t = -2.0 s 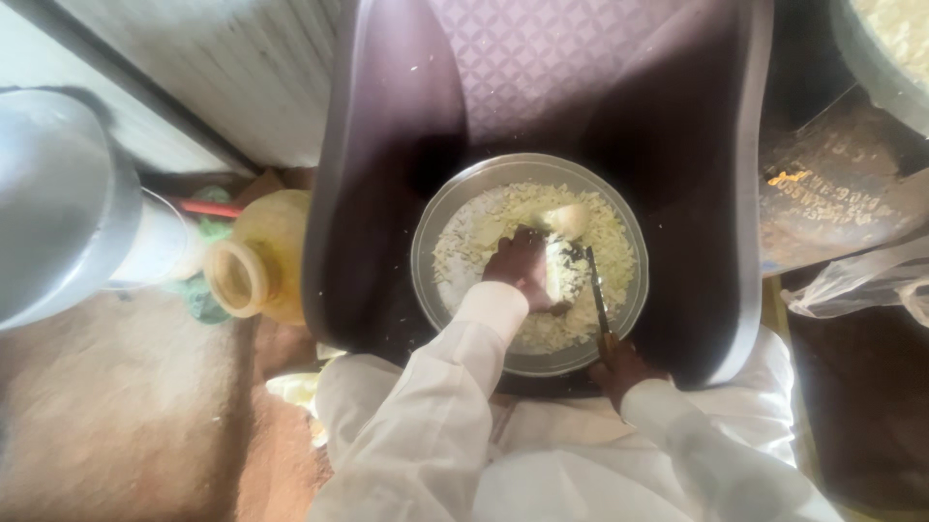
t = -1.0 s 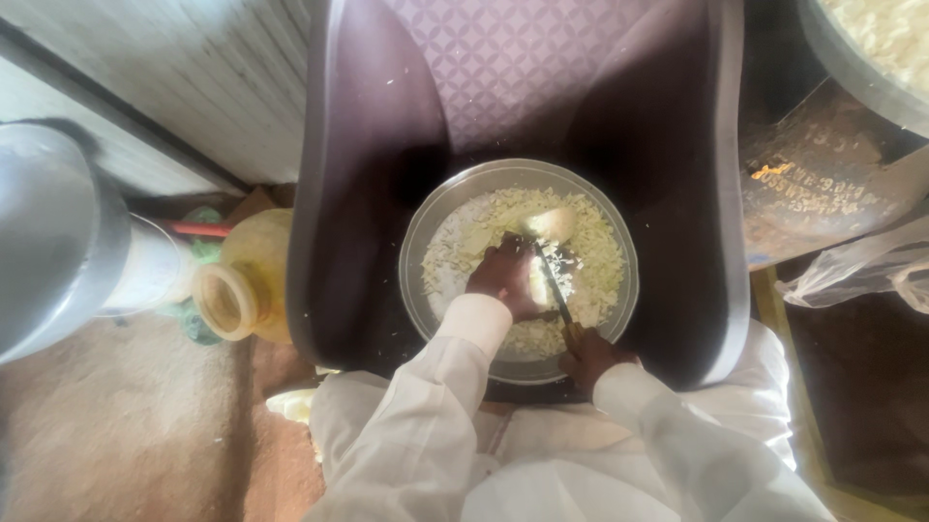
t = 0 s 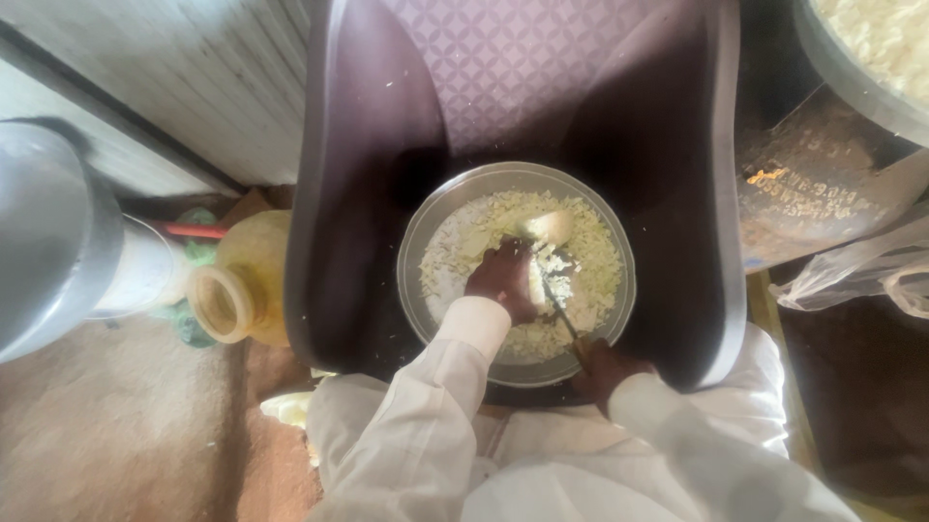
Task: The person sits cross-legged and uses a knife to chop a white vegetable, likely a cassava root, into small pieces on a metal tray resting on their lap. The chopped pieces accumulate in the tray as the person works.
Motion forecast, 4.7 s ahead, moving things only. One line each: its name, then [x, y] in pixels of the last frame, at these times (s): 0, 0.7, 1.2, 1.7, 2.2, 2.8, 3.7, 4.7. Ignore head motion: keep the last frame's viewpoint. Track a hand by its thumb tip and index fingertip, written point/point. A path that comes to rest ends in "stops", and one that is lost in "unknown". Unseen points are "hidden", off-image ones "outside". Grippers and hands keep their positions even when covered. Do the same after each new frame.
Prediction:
knife with wooden handle: [562, 315] [572, 302] [571, 307] [586, 309] [590, 315] [565, 306] [552, 306] [556, 292]
left hand: [541, 316]/[527, 238] [545, 313]/[519, 240] [542, 317]/[515, 240] [550, 320]/[519, 234] [526, 289]/[522, 229] [529, 295]/[525, 233] [528, 296]/[519, 241] [529, 287]/[518, 242]
right hand: [575, 372]/[582, 347] [582, 365]/[592, 339] [585, 367]/[591, 349] [599, 373]/[602, 350] [590, 384]/[593, 370] [558, 367]/[565, 357] [545, 357]/[563, 340] [551, 362]/[577, 344]

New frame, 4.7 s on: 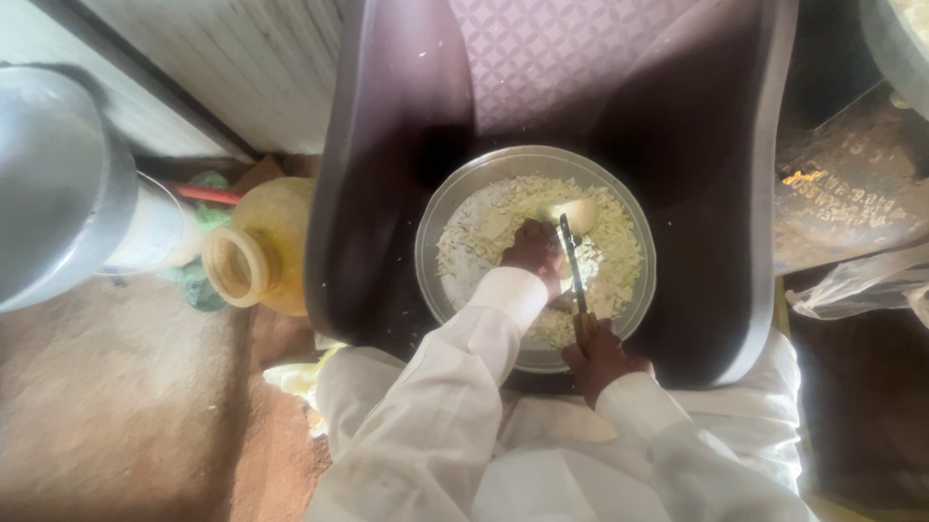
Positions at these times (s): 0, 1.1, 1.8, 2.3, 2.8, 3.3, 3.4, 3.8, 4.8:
knife with wooden handle: [576, 280] [585, 301] [573, 278] [566, 302] [592, 285] [575, 283] [571, 274] [559, 262] [586, 287]
right hand: [567, 349]/[594, 334] [580, 365]/[593, 338] [563, 342]/[591, 330] [561, 349]/[572, 326] [587, 360]/[602, 344] [565, 348]/[594, 336] [562, 341]/[591, 329] [559, 320]/[572, 298] [584, 364]/[603, 344]

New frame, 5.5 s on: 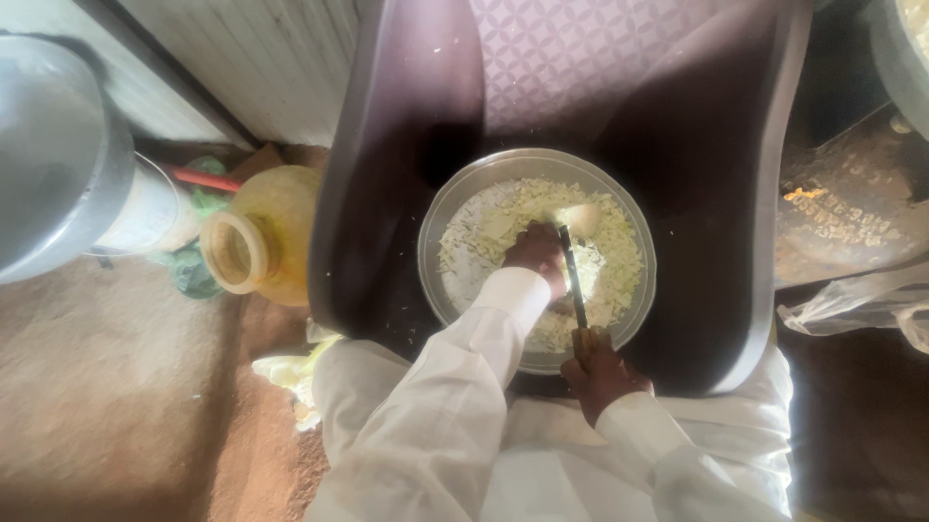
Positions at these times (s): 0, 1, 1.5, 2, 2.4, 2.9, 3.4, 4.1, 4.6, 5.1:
knife with wooden handle: [576, 291] [580, 293] [576, 289] [568, 263] [575, 292] [596, 277] [574, 274] [560, 258] [563, 300] [595, 286]
left hand: [549, 268]/[545, 229] [550, 286]/[550, 226] [555, 291]/[546, 228] [553, 289]/[545, 230] [552, 299]/[534, 231] [571, 310]/[545, 224] [555, 286]/[544, 229] [553, 289]/[543, 232] [564, 292]/[547, 226] [569, 309]/[542, 228]
right hand: [568, 365]/[593, 339] [571, 362]/[599, 347] [568, 357]/[597, 341] [559, 327]/[585, 311] [558, 355]/[575, 331] [589, 353]/[603, 336] [565, 342]/[593, 330] [558, 315]/[583, 299] [554, 352]/[565, 327] [591, 363]/[611, 352]

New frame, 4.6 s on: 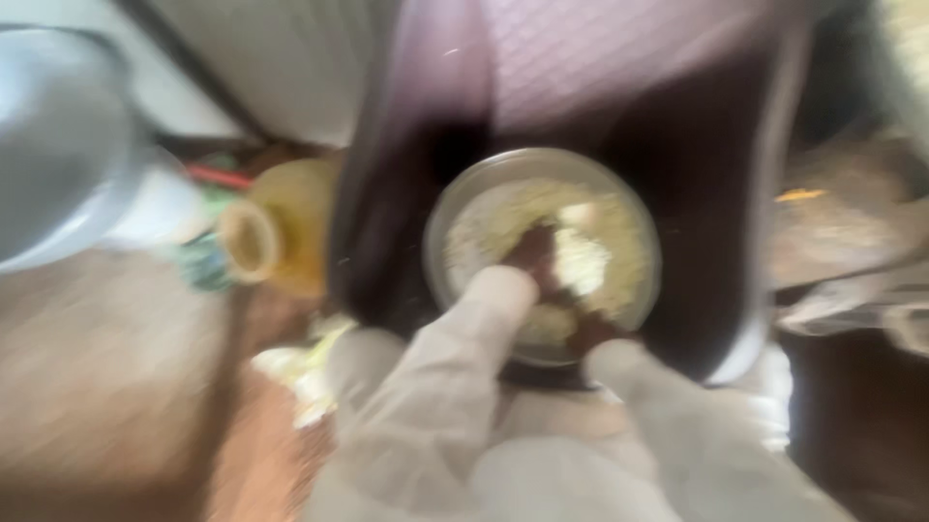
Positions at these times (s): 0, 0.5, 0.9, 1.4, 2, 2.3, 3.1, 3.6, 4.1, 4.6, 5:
knife with wooden handle: [569, 297] [601, 282] [581, 280] [570, 263] [564, 258] [565, 280] [595, 304] [580, 281] [574, 274] [569, 264] [564, 250]
left hand: [570, 289]/[555, 226] [575, 303]/[551, 225] [559, 277]/[553, 224] [561, 279]/[553, 226] [562, 284]/[554, 227] [556, 279]/[551, 223] [566, 290]/[549, 228] [567, 286]/[554, 216] [558, 274]/[551, 221] [566, 285]/[550, 230] [562, 289]/[553, 230]
right hand: [559, 347]/[570, 324] [595, 354]/[615, 346] [573, 347]/[597, 337] [562, 326]/[583, 311] [563, 317]/[585, 300] [565, 325]/[587, 305] [599, 366]/[614, 348] [575, 348]/[587, 341] [566, 340]/[591, 328] [562, 327]/[587, 312] [562, 308]/[586, 290]

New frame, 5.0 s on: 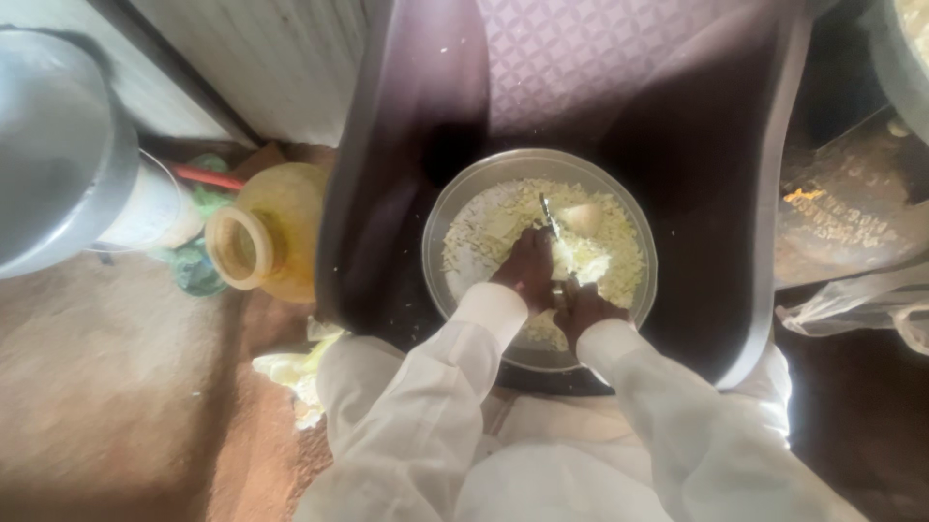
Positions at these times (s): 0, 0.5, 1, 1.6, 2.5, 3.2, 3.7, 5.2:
knife with wooden handle: [560, 252] [552, 308] [590, 316] [563, 264] [611, 319] [576, 273] [572, 309] [601, 297]
left hand: [559, 292]/[548, 231] [575, 301]/[551, 225] [551, 287]/[542, 228] [554, 291]/[545, 230] [562, 301]/[550, 230] [542, 283]/[552, 231] [539, 287]/[553, 239] [539, 290]/[550, 236]
right hand: [560, 312]/[584, 292] [555, 349]/[564, 319] [597, 375]/[608, 354] [558, 320]/[556, 296] [614, 390]/[625, 382] [574, 330]/[585, 314] [574, 351]/[592, 330] [598, 358]/[608, 329]

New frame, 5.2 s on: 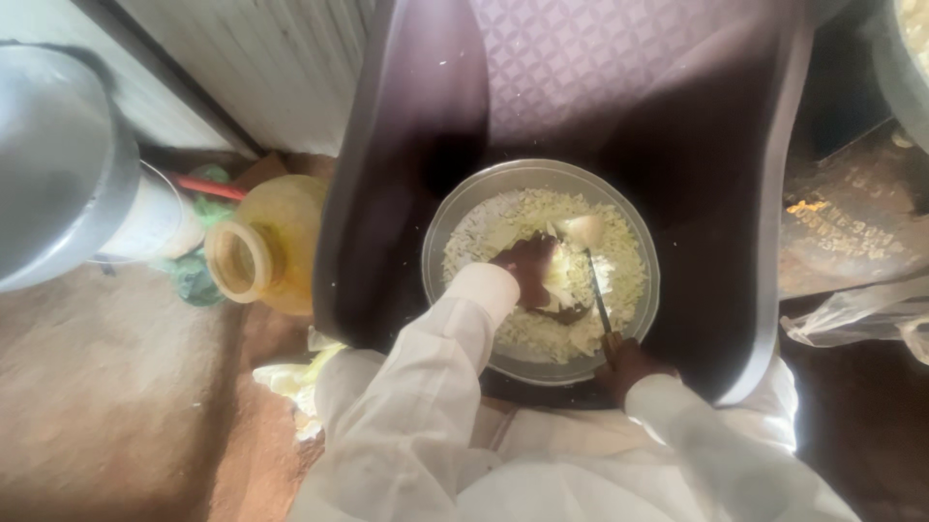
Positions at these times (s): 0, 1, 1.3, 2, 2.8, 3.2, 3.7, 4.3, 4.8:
knife with wooden handle: [599, 304] [578, 302] [578, 302] [603, 304] [600, 305] [601, 300] [599, 274] [594, 239] [585, 238]
left hand: [536, 297]/[547, 243] [537, 307]/[555, 251] [540, 300]/[550, 247] [524, 292]/[564, 231] [538, 297]/[559, 235] [546, 290]/[554, 231] [550, 288]/[554, 238] [558, 305]/[555, 240] [553, 302]/[558, 240]
right hand: [596, 366]/[606, 336] [577, 361]/[587, 348] [578, 363]/[593, 352] [600, 364]/[601, 346] [591, 371]/[598, 346] [590, 370]/[596, 347] [572, 327]/[589, 321] [566, 277]/[571, 285] [555, 283]/[573, 292]

